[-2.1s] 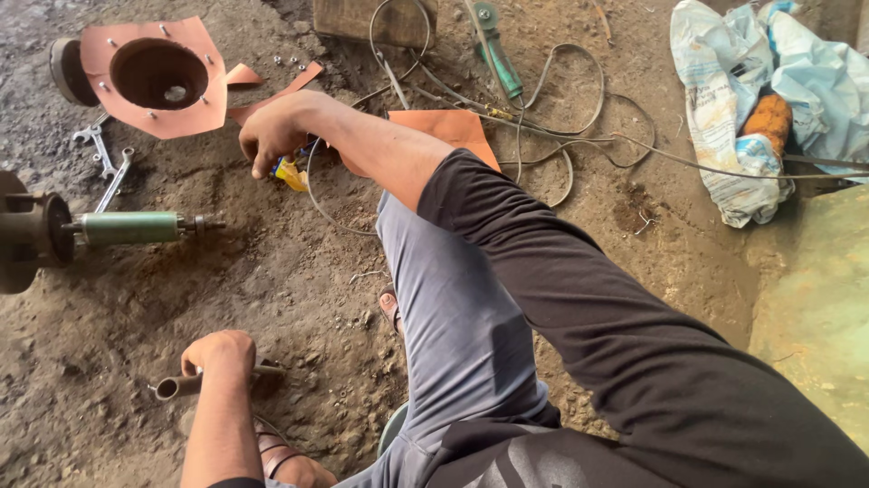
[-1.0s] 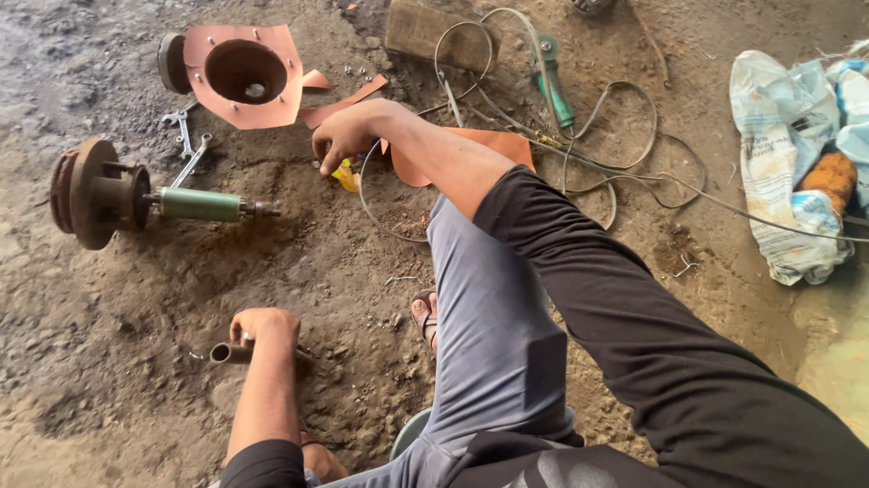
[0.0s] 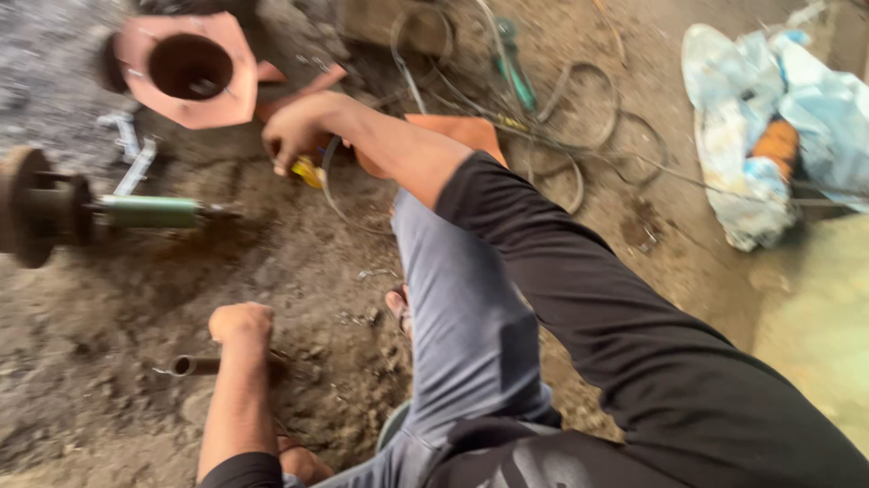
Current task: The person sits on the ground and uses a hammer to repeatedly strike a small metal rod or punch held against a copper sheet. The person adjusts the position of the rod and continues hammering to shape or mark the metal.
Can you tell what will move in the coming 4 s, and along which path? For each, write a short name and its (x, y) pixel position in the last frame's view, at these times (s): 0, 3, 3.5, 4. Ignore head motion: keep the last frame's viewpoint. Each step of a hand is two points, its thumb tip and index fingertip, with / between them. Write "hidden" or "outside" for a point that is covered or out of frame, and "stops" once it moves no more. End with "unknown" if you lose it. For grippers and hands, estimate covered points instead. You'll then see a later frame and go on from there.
right hand: (281, 184)/(295, 169) (250, 230)/(237, 210) (208, 276)/(196, 250) (98, 319)/(178, 314)

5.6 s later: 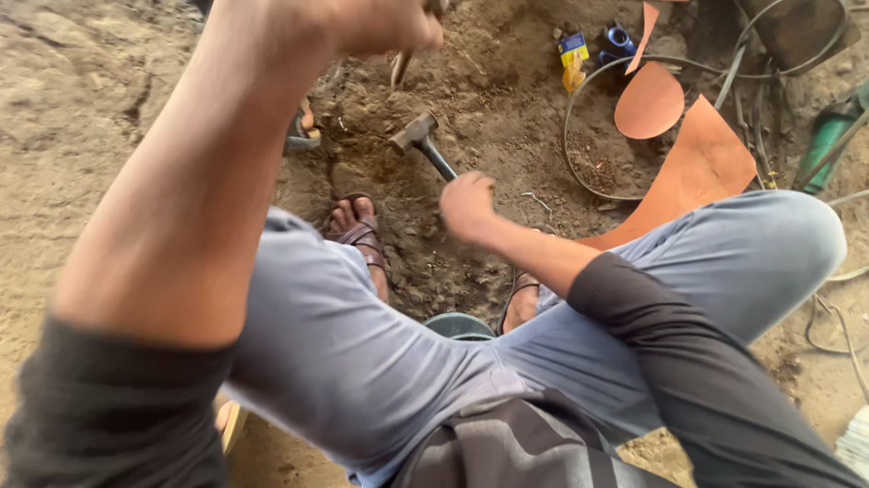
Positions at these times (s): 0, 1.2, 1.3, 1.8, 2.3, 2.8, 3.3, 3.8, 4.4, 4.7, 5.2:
sledge hammer with metal pipe handle: (440, 163) (438, 160) (439, 163) (444, 168) (490, 195) (530, 219) (528, 220) (540, 215) (545, 213) stops
steel chisel rod: (411, 43) outside outside outside outside (530, 61) (495, 56) (515, 69) (520, 60) (519, 36) (514, 28)
left hand: (405, 61)/(407, 39) outside outside outside outside (563, 30)/(553, 49) (515, 38)/(502, 57) (559, 49)/(537, 68) (566, 50)/(543, 69) (576, 26)/(546, 43) (575, 13)/(540, 39)
right hand: (452, 200)/(463, 189) (435, 202)/(443, 184) (447, 208)/(452, 178) (452, 196)/(454, 168) (439, 171)/(453, 165) (504, 209)/(521, 224) (504, 211)/(519, 225) (512, 208)/(531, 218) (515, 208)/(536, 217) stops

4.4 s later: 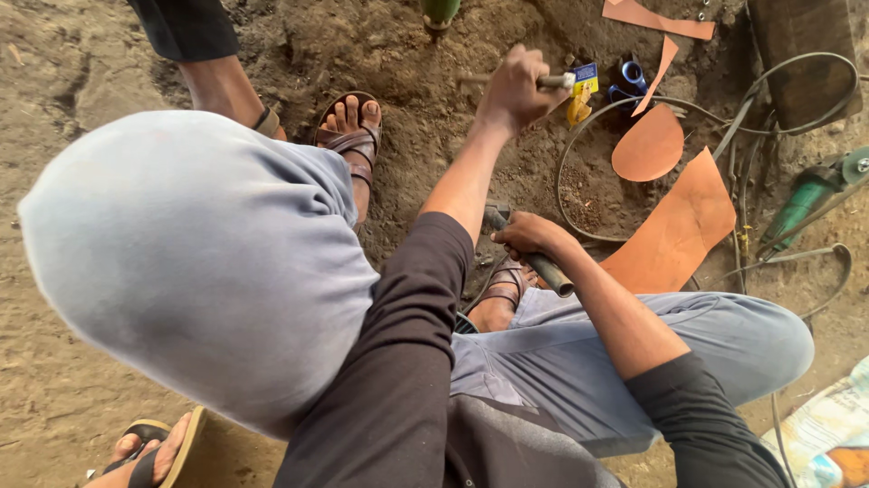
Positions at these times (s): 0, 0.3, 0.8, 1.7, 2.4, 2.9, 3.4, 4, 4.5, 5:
sledge hammer with metal pipe handle: (524, 244) (526, 244) (530, 243) (524, 243) (550, 221) (616, 121) (596, 118) (657, 106) (658, 112) (621, 123)
steel chisel rod: (519, 80) (522, 54) (517, 42) (516, 47) (510, 42) (514, 53) (512, 53) (520, 87) (510, 60) (510, 56)
left hand: (572, 78)/(544, 95) (588, 56)/(551, 66) (589, 40)/(545, 59) (583, 51)/(534, 66) (557, 39)/(534, 60) (552, 50)/(536, 69) (543, 47)/(528, 64) (558, 80)/(539, 92) (553, 55)/(539, 73) (552, 55)/(533, 72)
right hand: (494, 235)/(515, 250) (495, 237)/(518, 251) (494, 237)/(521, 252) (488, 239)/(517, 252) (510, 212)/(524, 216) (581, 126)/(591, 157) (577, 120)/(588, 149) (610, 105)/(615, 123) (613, 113)/(627, 136) (584, 120)/(593, 141)

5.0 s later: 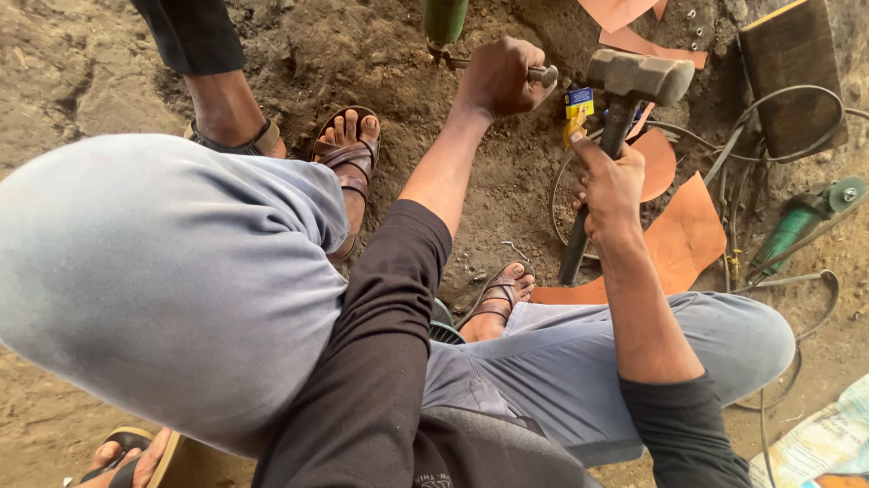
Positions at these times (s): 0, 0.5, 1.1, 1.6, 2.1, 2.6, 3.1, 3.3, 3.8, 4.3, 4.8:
sledge hammer with metal pipe handle: (614, 138) (621, 137) (632, 132) (630, 136) (597, 135) (574, 122) (631, 113) (576, 122) (760, 192) (630, 140) (639, 128)
steel chisel rod: (505, 69) (503, 78) (507, 71) (505, 67) (504, 69) (499, 61) (501, 52) (501, 55) (503, 59) stops
left hand: (548, 70)/(528, 86) (544, 78)/(525, 90) (541, 71)/(530, 85) (536, 66)/(522, 84) (534, 69)/(522, 88) (524, 59)/(520, 74) (538, 39)/(532, 57) (536, 40)/(533, 56) (526, 48)/(531, 64) (540, 60)/(531, 83) (541, 53)/(537, 73)
right hand: (576, 135)/(586, 156) (580, 133)/(589, 155) (588, 128)/(595, 151) (579, 139)/(587, 164) (558, 135)/(567, 163) (542, 127)/(553, 149) (580, 115)/(586, 139) (553, 130)/(566, 153) (689, 160)/(693, 174) (591, 146)/(602, 164) (593, 135)/(605, 155)

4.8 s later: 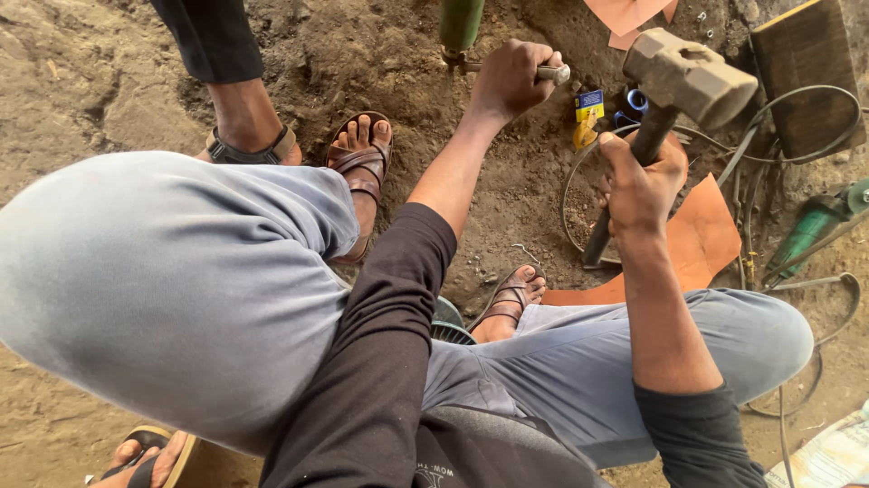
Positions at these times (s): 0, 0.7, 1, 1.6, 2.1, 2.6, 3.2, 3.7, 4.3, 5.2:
sledge hammer with metal pipe handle: (652, 133) (812, 185) (681, 128) (857, 134) (646, 137) (646, 125) (616, 115) (588, 122) (736, 155) (619, 147)
left hand: (553, 62)/(550, 80) (558, 50)/(544, 75) (553, 47)/(539, 72) (551, 50)/(539, 68) (561, 67)/(555, 86) (555, 45)/(541, 72) (554, 43)/(543, 68) (544, 51)/(535, 72) (561, 44)/(536, 70) (562, 57)/(545, 78)
right hand: (606, 140)/(618, 159) outside (627, 122)/(637, 138) (818, 198)/(791, 217) (609, 153)/(616, 167) (602, 130)/(609, 157) (575, 126)/(588, 144) (556, 135)/(570, 158) (706, 148)/(705, 175) (585, 157)/(595, 174)

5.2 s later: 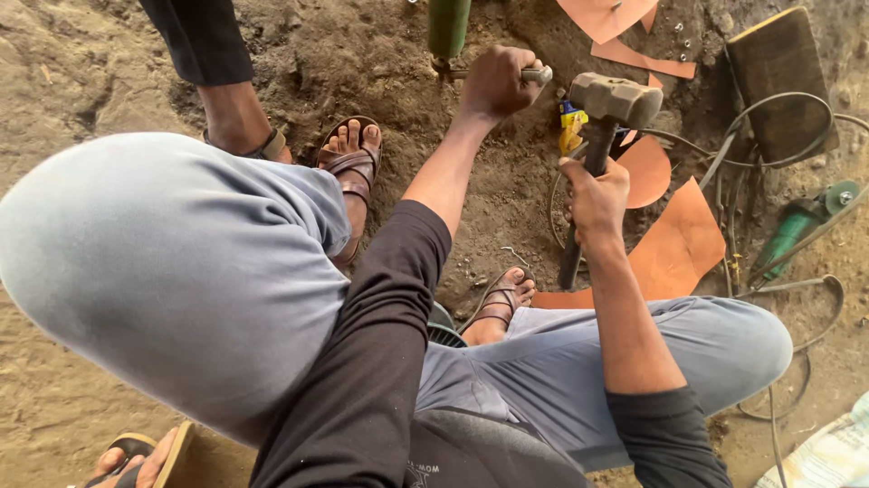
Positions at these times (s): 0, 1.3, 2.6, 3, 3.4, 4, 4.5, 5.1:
sledge hammer with metal pipe handle: (597, 149) (627, 132) (603, 152) (613, 136) (578, 130) (575, 137) (583, 128) (832, 104)
right hand: (567, 159)/(576, 175) (581, 137)/(587, 158) (569, 166)/(580, 176) (572, 148)/(582, 165) (545, 144)/(561, 162) (542, 149)/(553, 166) (549, 139)/(559, 159) (824, 167)/(784, 187)

